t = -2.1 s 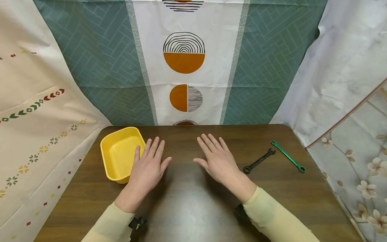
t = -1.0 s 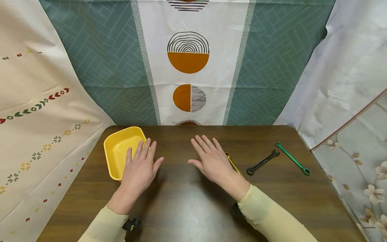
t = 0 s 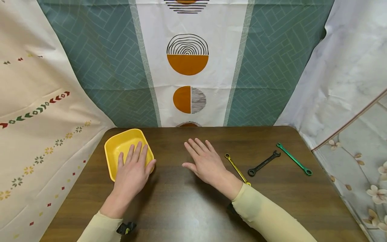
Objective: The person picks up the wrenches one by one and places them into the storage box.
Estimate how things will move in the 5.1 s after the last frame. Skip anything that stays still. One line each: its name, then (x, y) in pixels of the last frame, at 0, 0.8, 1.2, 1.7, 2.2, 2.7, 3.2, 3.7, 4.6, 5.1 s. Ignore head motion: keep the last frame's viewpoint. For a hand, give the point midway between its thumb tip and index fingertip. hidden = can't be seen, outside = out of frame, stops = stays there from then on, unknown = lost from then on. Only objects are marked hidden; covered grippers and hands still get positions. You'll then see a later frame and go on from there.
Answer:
left hand: (148, 154) (141, 156) (138, 156) (134, 157) (130, 158) (128, 159) (126, 161) (123, 161) (116, 163) (114, 161)
right hand: (182, 154) (174, 157) (171, 158) (165, 160) unknown

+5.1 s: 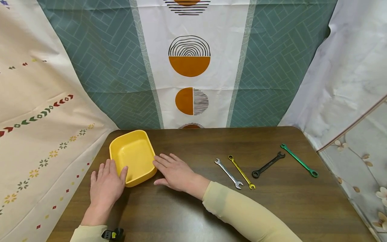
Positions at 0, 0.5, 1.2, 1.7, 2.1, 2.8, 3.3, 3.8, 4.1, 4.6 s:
yellow plastic storage box: (133, 157) (134, 157) (137, 157) (139, 157) (141, 156) (144, 157) (147, 157) (149, 157) (150, 157) (153, 156)
left hand: (117, 164) (116, 163) (119, 162) (120, 162) (122, 161) (125, 161) (128, 161) (131, 160) unknown

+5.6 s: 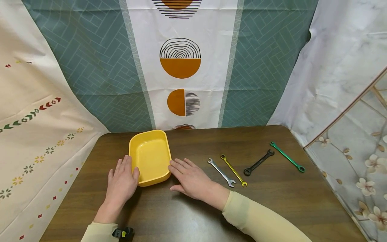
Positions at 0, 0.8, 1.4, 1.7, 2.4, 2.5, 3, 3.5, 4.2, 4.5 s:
yellow plastic storage box: (150, 158) (154, 157) (158, 157) (159, 157) (164, 157) (165, 157) (167, 156) (170, 156) (173, 156) (175, 156)
right hand: (167, 178) (171, 178) (174, 178) (176, 179) (181, 179) (181, 179) (184, 179) (186, 180) unknown

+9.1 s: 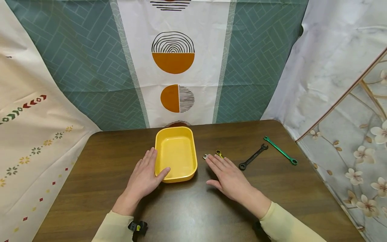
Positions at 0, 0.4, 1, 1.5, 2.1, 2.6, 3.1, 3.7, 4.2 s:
right hand: (205, 171) (210, 167) (214, 165) (214, 165) (216, 167) (216, 169) (217, 170) (218, 170) (220, 172)

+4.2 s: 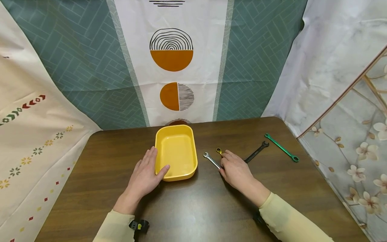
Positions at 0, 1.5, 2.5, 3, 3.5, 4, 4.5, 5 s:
silver open-ended wrench: (217, 165) (217, 165) (218, 166) (218, 166) (219, 165) (220, 163) (219, 160) (218, 156)
right hand: (220, 170) (222, 170) (222, 172) (222, 171) (221, 168) (222, 167) (221, 164) (220, 162)

